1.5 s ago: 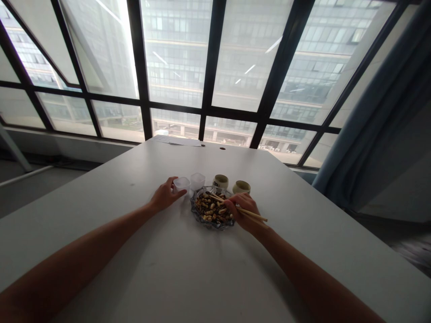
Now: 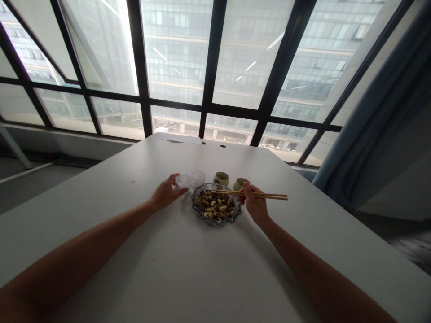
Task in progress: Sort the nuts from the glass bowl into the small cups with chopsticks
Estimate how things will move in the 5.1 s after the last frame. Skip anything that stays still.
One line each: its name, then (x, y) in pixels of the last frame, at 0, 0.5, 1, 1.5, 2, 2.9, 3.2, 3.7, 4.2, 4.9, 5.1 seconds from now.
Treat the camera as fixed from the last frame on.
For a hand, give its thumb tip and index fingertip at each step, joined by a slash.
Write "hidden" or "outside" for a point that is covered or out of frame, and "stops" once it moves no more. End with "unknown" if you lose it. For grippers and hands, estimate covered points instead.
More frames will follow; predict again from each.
pair of wooden chopsticks: (249, 194) (247, 197) (248, 194) (249, 195) (245, 200) (248, 198) (247, 198) (246, 198) (246, 198) (255, 193) (260, 190)
left hand: (187, 189)/(179, 174) (187, 189)/(179, 175) (187, 189)/(180, 175) (187, 189)/(180, 175) (187, 189)/(180, 175) (187, 189)/(180, 175) (187, 189)/(180, 175) (187, 190)/(181, 174) (186, 189)/(178, 172) (215, 179)/(208, 165) (226, 185)/(216, 171)
right hand: (244, 182)/(241, 194) (233, 189)/(236, 201) (237, 185)/(239, 196) (245, 185)/(244, 193) (245, 190)/(247, 199) (245, 188)/(246, 196) (246, 188)/(246, 196) (245, 189)/(247, 197) (246, 189)/(246, 196) (254, 182)/(252, 191) (263, 180)/(258, 188)

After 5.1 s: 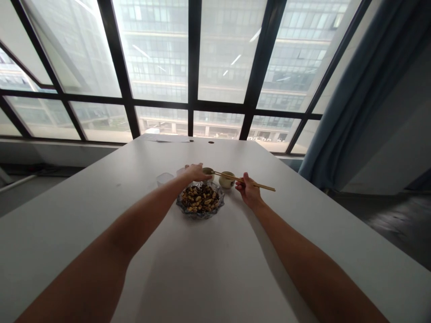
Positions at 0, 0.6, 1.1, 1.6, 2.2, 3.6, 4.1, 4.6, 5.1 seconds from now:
pair of wooden chopsticks: (243, 181) (246, 184) (244, 185) (234, 188) (232, 190) (235, 206) (239, 199) (233, 202) (234, 199)
left hand: (212, 180)/(203, 167) (213, 178)/(215, 166) (213, 179)/(205, 170) (195, 175)/(192, 166) (175, 184)/(165, 172) (175, 186)/(167, 173) stops
right hand: (245, 171)/(242, 179) (241, 172)/(237, 180) (250, 171)/(240, 183) (228, 178)/(225, 189) (227, 177)/(224, 192) (221, 196)/(223, 207) (227, 190)/(229, 203) (218, 194)/(222, 201) (220, 191)/(224, 200)

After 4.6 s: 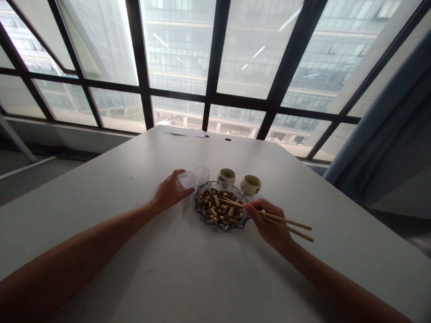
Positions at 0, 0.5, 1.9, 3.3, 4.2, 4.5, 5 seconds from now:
pair of wooden chopsticks: (264, 216) (267, 213) (269, 206) (267, 207) (271, 205) (272, 206) (275, 206)
clear plastic cup: (202, 175) (202, 175) (202, 175) (202, 175) (202, 175) (208, 168) (204, 172)
left hand: (193, 189)/(184, 171) (193, 188)/(185, 171) (187, 186)/(188, 172) (188, 187)/(189, 172) (208, 176)/(199, 159) (205, 175)/(207, 156) (207, 175)/(201, 157)
right hand: (246, 204)/(249, 212) (249, 201)/(251, 210) (266, 195)/(262, 203) (267, 195)/(260, 204) (269, 194)/(260, 202) (270, 194)/(262, 202) (272, 194)/(263, 201)

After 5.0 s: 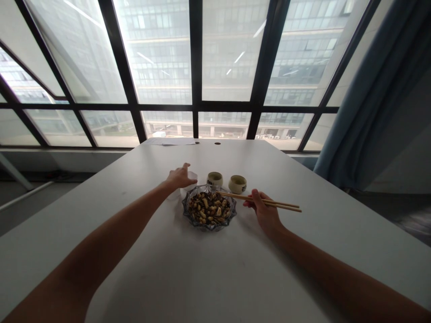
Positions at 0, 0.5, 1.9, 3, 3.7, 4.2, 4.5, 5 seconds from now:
pair of wooden chopsticks: (257, 201) (263, 199) (254, 191) (249, 204) (253, 197) (246, 205) (256, 192) (251, 201)
left hand: (197, 180)/(190, 165) (223, 186)/(214, 175) (212, 176)/(206, 168) (180, 193)/(170, 180) stops
right hand: (253, 190)/(248, 198) (260, 187)/(254, 195) (235, 185)/(243, 198) (229, 196)/(239, 209) (236, 188)/(237, 203) (225, 201)/(231, 209) (240, 180)/(243, 200) (231, 193)/(233, 204)

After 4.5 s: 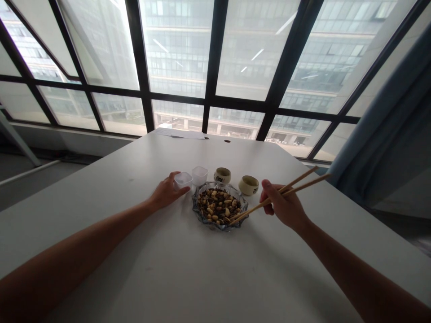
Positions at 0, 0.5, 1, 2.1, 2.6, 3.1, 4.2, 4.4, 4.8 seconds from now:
pair of wooden chopsticks: (276, 196) (268, 205) (252, 210) (258, 199) stops
left hand: (189, 188)/(180, 173) (189, 188)/(180, 173) (189, 188)/(181, 173) (189, 188)/(181, 173) (189, 188)/(181, 173) (188, 191)/(188, 175) (201, 178)/(192, 162) (205, 177)/(195, 162) (201, 178)/(205, 162)
right hand: (260, 181)/(259, 203) (247, 194)/(246, 206) (236, 204)/(234, 207) (254, 189)/(251, 199) stops

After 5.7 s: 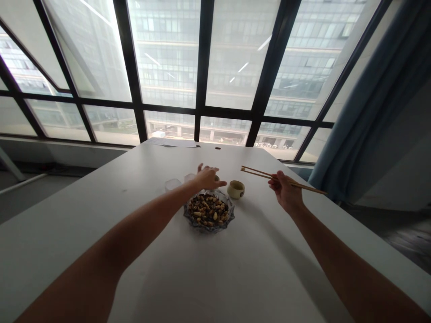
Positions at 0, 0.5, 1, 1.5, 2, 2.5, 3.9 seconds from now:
pair of wooden chopsticks: (283, 179) (290, 181) (283, 185) (268, 193) (251, 205) (237, 214) (242, 205)
left hand: (225, 183)/(219, 170) (241, 197)/(242, 180) (244, 201)/(239, 184) (203, 178)/(202, 169) (180, 190)/(169, 174) (182, 192)/(171, 177) (180, 195)/(177, 179)
right hand: (278, 170)/(275, 175) (284, 172)/(281, 178) (276, 175)/(270, 183) (257, 178)/(254, 195) (237, 196)/(233, 202) (222, 208)/(223, 213) (242, 195)/(241, 204)

